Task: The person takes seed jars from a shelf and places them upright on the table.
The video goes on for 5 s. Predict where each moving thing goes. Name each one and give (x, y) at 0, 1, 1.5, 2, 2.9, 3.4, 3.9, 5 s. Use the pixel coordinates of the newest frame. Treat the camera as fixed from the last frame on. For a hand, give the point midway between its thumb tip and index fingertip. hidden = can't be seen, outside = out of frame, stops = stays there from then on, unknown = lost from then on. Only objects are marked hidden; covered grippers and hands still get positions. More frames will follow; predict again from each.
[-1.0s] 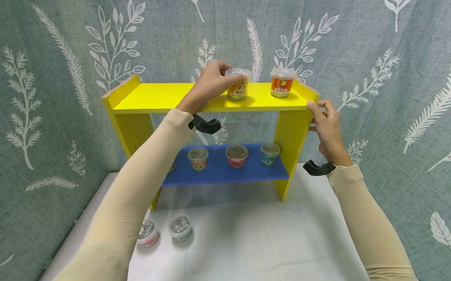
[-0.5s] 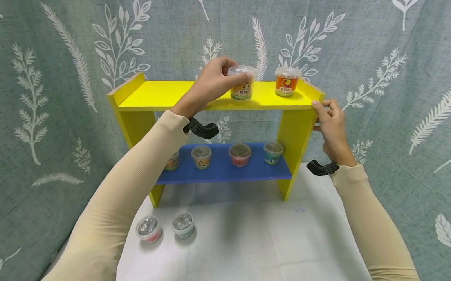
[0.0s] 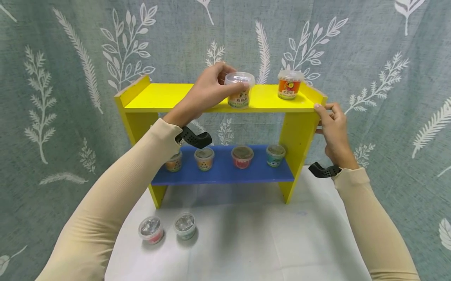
seed jar with yellow label: (240, 89) (236, 115) (232, 135) (228, 150) (222, 172) (219, 184) (215, 194) (208, 209)
left hand: (236, 82) (231, 108) (229, 128) (225, 145) (219, 169) (215, 180) (212, 191) (205, 206)

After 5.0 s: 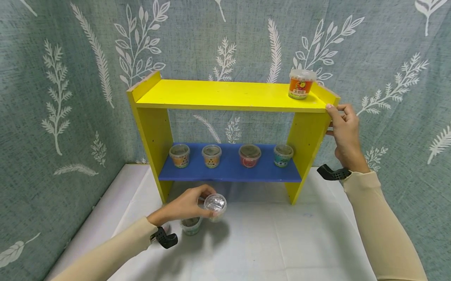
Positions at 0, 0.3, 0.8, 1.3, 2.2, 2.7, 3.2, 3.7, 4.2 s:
seed jar with yellow label: (215, 207) (216, 212) (217, 217) (220, 220) (222, 222) stops
left hand: (211, 204) (212, 210) (213, 215) (215, 219) (218, 221) (218, 218) (223, 188) (234, 155) (252, 129)

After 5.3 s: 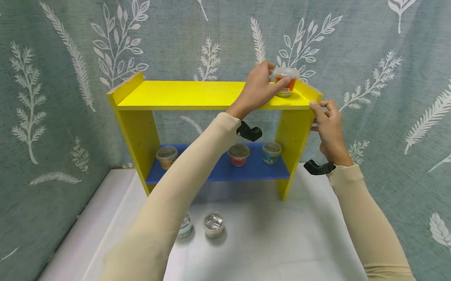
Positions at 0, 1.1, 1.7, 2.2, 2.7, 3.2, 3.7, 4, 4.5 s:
seed jar with red-orange flower label: (285, 82) (290, 84) (288, 85) (287, 87) (292, 99) (290, 118) (280, 144) (274, 157) (265, 174)
left hand: (275, 75) (282, 76) (283, 77) (283, 77) (287, 91) (285, 111) (275, 138) (269, 151) (259, 170)

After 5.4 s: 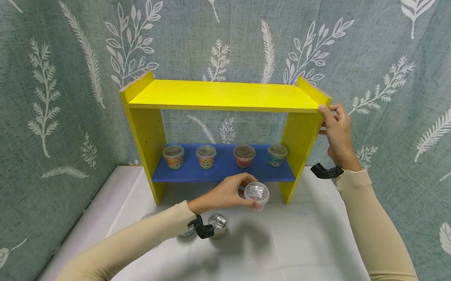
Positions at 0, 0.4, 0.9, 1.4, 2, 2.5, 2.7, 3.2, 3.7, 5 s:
seed jar with red-orange flower label: (256, 196) (251, 204) (245, 211) (244, 217) (243, 218) stops
left hand: (252, 193) (247, 202) (242, 208) (241, 215) (241, 218) (241, 220) (240, 219) (239, 214) (229, 193) (183, 146)

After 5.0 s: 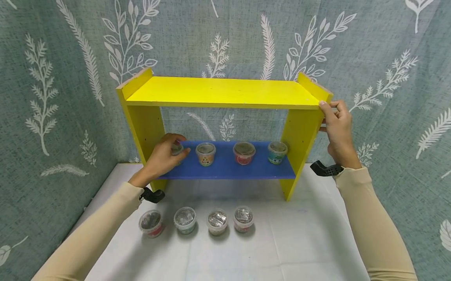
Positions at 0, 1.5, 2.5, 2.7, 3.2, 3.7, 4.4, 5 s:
seed jar with pale orange label: (173, 153) (172, 154) (176, 155) (176, 157) (177, 159) (177, 162) (182, 166) (190, 169)
left hand: (183, 144) (170, 147) (173, 149) (173, 150) (173, 152) (174, 155) (180, 160) (188, 163)

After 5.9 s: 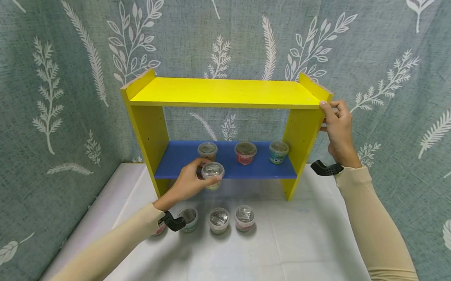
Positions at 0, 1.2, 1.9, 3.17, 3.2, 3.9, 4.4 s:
seed jar with pale orange label: (212, 176) (239, 186) (259, 193) (269, 209) (269, 209) (267, 215) (267, 217)
left hand: (211, 170) (237, 181) (256, 189) (266, 205) (266, 206) (266, 212) (264, 213)

